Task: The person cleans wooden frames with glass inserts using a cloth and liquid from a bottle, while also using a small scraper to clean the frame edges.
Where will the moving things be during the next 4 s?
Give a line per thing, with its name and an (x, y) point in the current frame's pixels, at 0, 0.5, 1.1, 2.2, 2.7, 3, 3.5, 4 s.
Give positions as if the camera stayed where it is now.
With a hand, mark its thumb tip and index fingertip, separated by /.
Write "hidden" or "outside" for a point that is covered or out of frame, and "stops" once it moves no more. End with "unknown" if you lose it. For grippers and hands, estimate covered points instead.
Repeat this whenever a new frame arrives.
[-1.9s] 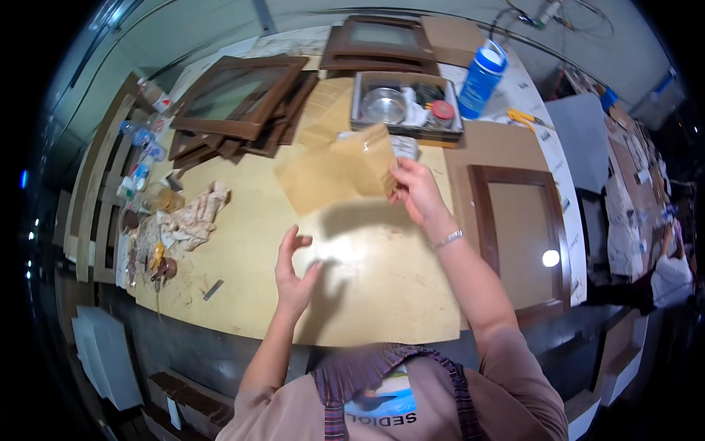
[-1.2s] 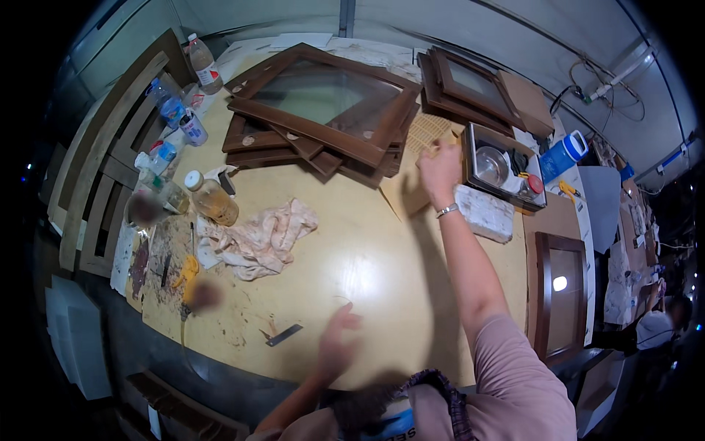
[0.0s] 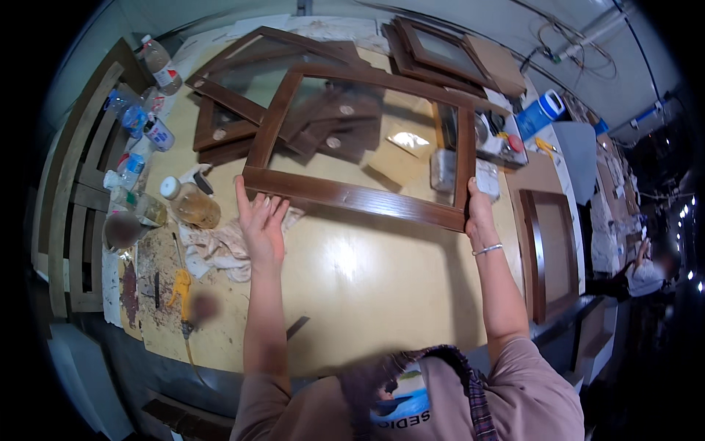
wooden frame with glass insert: (363, 141) (451, 274) (436, 297) (449, 300) (454, 298) (453, 298) (447, 295) (447, 295)
left hand: (269, 201)/(243, 177) (357, 367)/(327, 328) (368, 386)/(346, 367) (487, 331)/(488, 328) (481, 323)/(483, 322) (482, 321)/(482, 319) (482, 323)/(485, 317) (486, 321)/(488, 304)
right hand: (474, 175)/(463, 179) (528, 298)/(513, 305) (504, 304)/(491, 312) (499, 308)/(486, 315) (501, 308)/(491, 319) (502, 308)/(490, 318) (488, 320)/(486, 316) (487, 325)/(486, 318)

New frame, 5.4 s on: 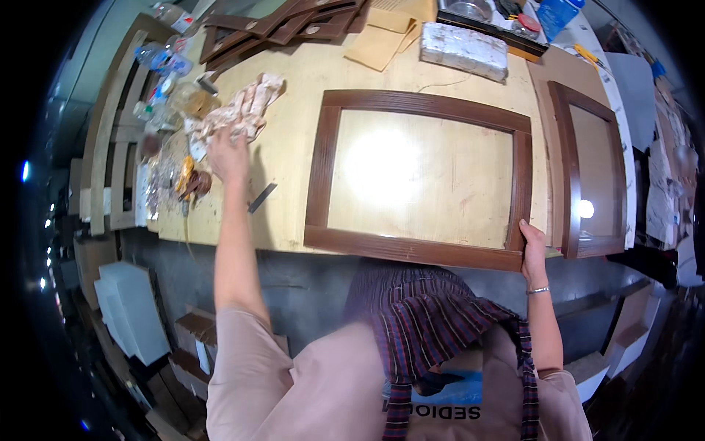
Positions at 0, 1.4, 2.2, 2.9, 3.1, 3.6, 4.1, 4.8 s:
wooden frame with glass insert: (422, 179) (431, 182) (432, 182) (430, 180) (439, 181) (428, 186) (441, 184) (449, 180)
large stained white cloth: (242, 112) (523, 142) (366, 126) (342, 138) stops
small brown-stained scraper: hidden hidden hidden (192, 192) (197, 187) (215, 164) (475, 118) (496, 129)
left hand: (240, 132)/(230, 130) (508, 151)/(514, 153) (360, 143)/(359, 131) (186, 201)/(179, 200) (193, 193)/(187, 187) (204, 178)/(204, 169) (454, 110)/(462, 118) (482, 124)/(479, 128)
right hand: (522, 219)/(516, 232) (531, 219)/(516, 243) (525, 220)/(517, 240) (536, 216)/(523, 224) (538, 218)/(527, 222) (528, 228)/(523, 231) (513, 227)/(507, 246) (510, 228)/(508, 248)

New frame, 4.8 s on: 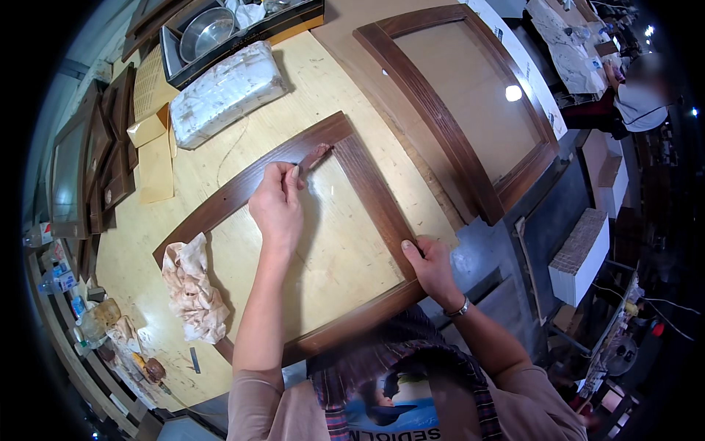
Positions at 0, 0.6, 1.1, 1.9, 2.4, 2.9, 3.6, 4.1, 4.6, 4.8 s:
wooden frame with glass insert: (308, 243) (310, 242) (310, 242) (305, 237) (299, 250) (304, 236) (291, 254) (294, 256) (279, 258) (284, 255)
large stained white cloth: (195, 289) (195, 289) (195, 289) (195, 289) (195, 289) (195, 289) (187, 220) (310, 135) (152, 292) (173, 281)
small brown-stained scraper: (313, 158) (314, 158) (314, 156) (310, 154) (238, 224) (155, 374) hidden hidden hidden hidden
left hand: (291, 169)/(292, 175) (295, 168)/(293, 174) (294, 166)/(293, 171) (289, 166)/(290, 161) (223, 252)/(220, 242) (161, 386)/(155, 384) (213, 235)/(189, 209) (319, 160)/(327, 145) (159, 287)/(154, 276) (196, 297)/(182, 287)
right hand: (404, 244)/(417, 259) (405, 244)/(417, 257) (405, 245)/(415, 256) (397, 241)/(407, 254) (413, 234)/(411, 238) (428, 218)/(423, 230) (422, 224)/(417, 239) (405, 232)/(411, 252) (408, 228)/(422, 251) (410, 222)/(418, 244)

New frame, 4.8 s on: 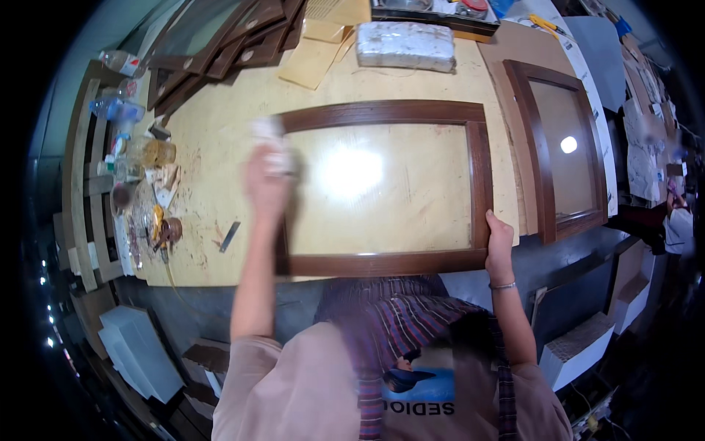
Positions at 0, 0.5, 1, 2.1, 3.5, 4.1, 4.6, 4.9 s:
wooden frame with glass insert: (377, 187) (378, 177) (385, 164) (396, 147) (384, 168) (380, 171) stops
large stained white cloth: (272, 149) (389, 216) (257, 225) (392, 240) (394, 195) (459, 242) (389, 238) (380, 238)
left hand: (284, 174)/(277, 158) (376, 240)/(377, 213) (263, 220)/(256, 213) (386, 253)/(385, 240) (395, 208)/(406, 195) (447, 271)/(473, 257) (391, 264)/(396, 247) (382, 260)/(387, 244)
right hand: (489, 211)/(488, 230) (496, 189)/(483, 197) (505, 186)/(493, 187) (516, 148)/(503, 156) (498, 171)/(477, 180) (492, 169)/(471, 178) (469, 189)/(472, 210) (469, 217)/(484, 227)

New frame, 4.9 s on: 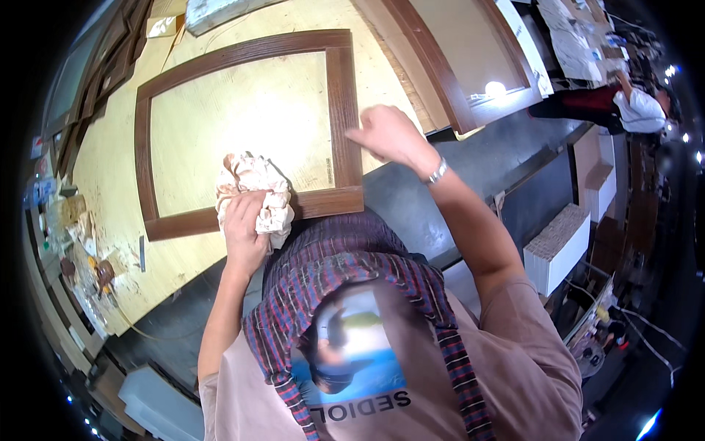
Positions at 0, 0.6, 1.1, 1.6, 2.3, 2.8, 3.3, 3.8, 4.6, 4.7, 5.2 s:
wooden frame with glass insert: (245, 130) (247, 134) (223, 126) stops
large stained white cloth: (256, 193) (206, 213) (199, 228) (169, 224) (163, 218) (107, 215) (118, 233) (120, 221) (118, 225) (118, 227) (127, 235)
white-capped bottle of amber liquid: (68, 209) (68, 209) (68, 209) (68, 209) (68, 209) (68, 209) (65, 205) (96, 153) (95, 132) (91, 142) (77, 156)
left hand: (268, 215)/(267, 196) (192, 223)/(195, 204) (164, 233)/(174, 223) (141, 235)/(148, 217) (132, 243)/(136, 229) (115, 218)/(108, 196) (114, 234)/(116, 227) (102, 209)/(97, 195) (104, 213)/(101, 196) (104, 218)/(102, 200) (121, 232)/(102, 211)
right hand: (352, 132)/(377, 138) (368, 188)/(373, 187) (249, 176)/(246, 175) (194, 181)/(179, 148) (178, 159)/(174, 153) (80, 191)/(78, 190) (67, 225)/(56, 199) (98, 167)/(84, 168) (97, 150)/(86, 154) (93, 156)/(80, 155) (78, 176)/(68, 143)

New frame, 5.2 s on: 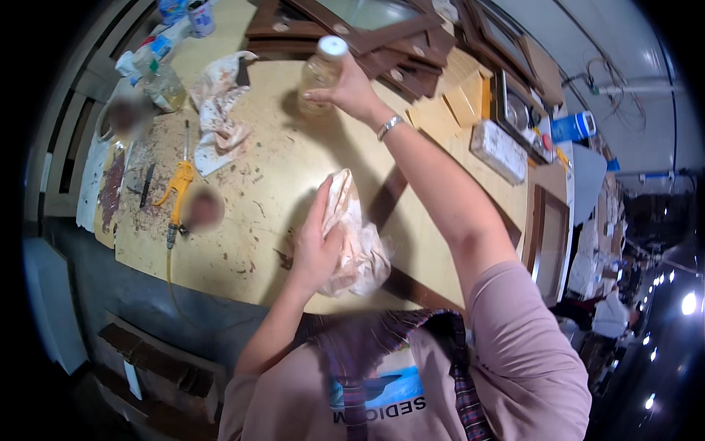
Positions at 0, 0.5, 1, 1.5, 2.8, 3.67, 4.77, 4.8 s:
wooden frame with glass insert: (430, 243) (430, 243) (446, 241) (445, 236) (439, 235) (438, 240) (420, 231) (420, 231)
large stained white cloth: (352, 243) (399, 276) (443, 295) (456, 298) (420, 240) (407, 290) (317, 288) (316, 289)
white-capped bottle of amber liquid: (321, 79) (305, 82) stops
left hand: (334, 227)/(326, 182) (426, 291)/(445, 267) (458, 312)/(473, 311) (463, 307)/(476, 303) (455, 191)/(464, 179) (424, 291)/(433, 278) (324, 258)/(312, 243) (324, 256)/(310, 243)
right hand: (307, 98)/(328, 53) (501, 293)/(503, 295) (475, 309)/(473, 315) (471, 310)/(471, 318) (464, 314)/(463, 315) (470, 313)/(471, 318) (475, 308)/(470, 311) (475, 308)/(470, 311)

